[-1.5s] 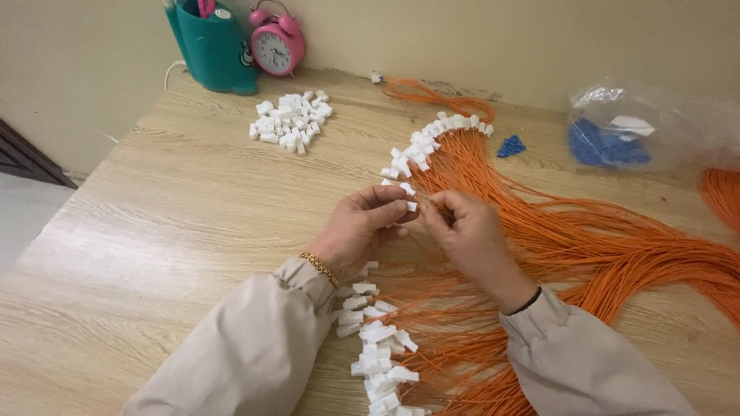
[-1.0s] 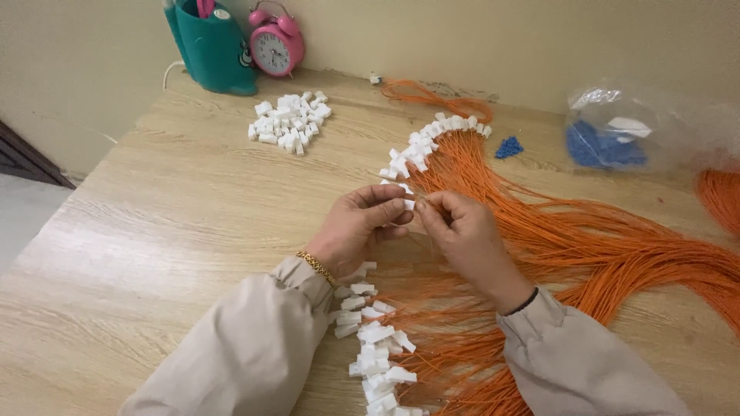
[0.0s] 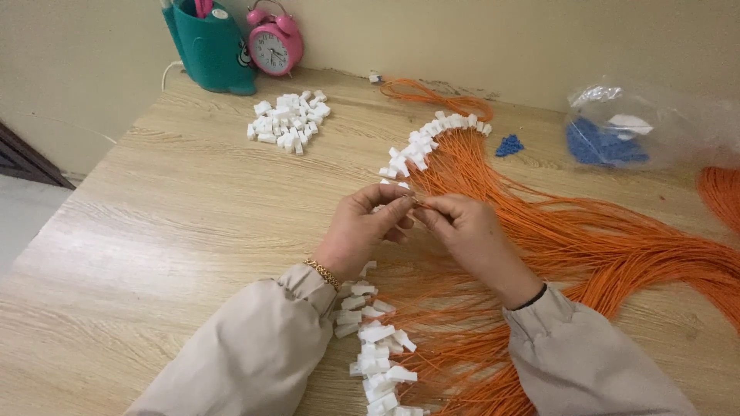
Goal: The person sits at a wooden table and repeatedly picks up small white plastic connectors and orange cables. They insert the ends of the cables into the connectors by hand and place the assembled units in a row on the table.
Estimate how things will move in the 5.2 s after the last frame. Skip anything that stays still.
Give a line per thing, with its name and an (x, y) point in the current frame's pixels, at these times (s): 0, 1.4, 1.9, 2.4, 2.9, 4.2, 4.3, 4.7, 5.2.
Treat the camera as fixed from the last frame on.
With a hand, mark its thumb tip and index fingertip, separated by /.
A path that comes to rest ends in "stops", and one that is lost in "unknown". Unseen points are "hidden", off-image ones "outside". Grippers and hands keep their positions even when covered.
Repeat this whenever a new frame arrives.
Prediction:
white plastic connector: hidden (389, 213) (394, 211) (399, 205) (406, 200) (404, 201) (406, 201) (408, 202) (413, 208)
orange cable: (425, 206) (430, 204) (431, 205) (431, 211) (432, 212) (441, 207) stops
left hand: (411, 201)/(410, 196) (398, 191)/(400, 182) (395, 197)/(399, 175) (389, 203)/(398, 167) (397, 195)/(404, 190) (400, 203)/(401, 192) (401, 202)/(402, 191) (401, 206)/(404, 195) (405, 208)/(410, 197)
right hand: (418, 209)/(409, 204) (421, 204)/(421, 206) (424, 203)/(421, 214) (421, 207)/(426, 210) (419, 209)/(424, 207) (430, 210)/(433, 206) (430, 209)/(432, 207) (427, 210)/(429, 207) (424, 210)/(421, 209)

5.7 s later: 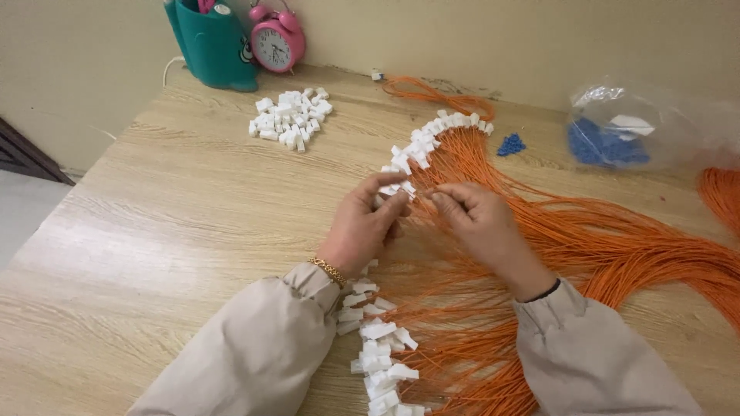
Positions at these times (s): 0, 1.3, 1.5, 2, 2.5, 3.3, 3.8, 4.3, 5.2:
left hand: (403, 197)/(404, 179) (400, 200)/(407, 202) (402, 199)/(409, 200) (392, 191)/(401, 183) (395, 188)/(401, 184) (400, 190)/(400, 193) (406, 195)/(404, 197) (398, 196)/(394, 185) (359, 238)/(367, 227)
right hand: (435, 190)/(429, 194) (439, 189)/(432, 197) (424, 197)/(425, 205) (422, 201)/(421, 196) (418, 208)/(419, 205) (426, 209)/(420, 202) (426, 210)/(418, 205) (416, 207)/(401, 203) (419, 218)/(423, 216)

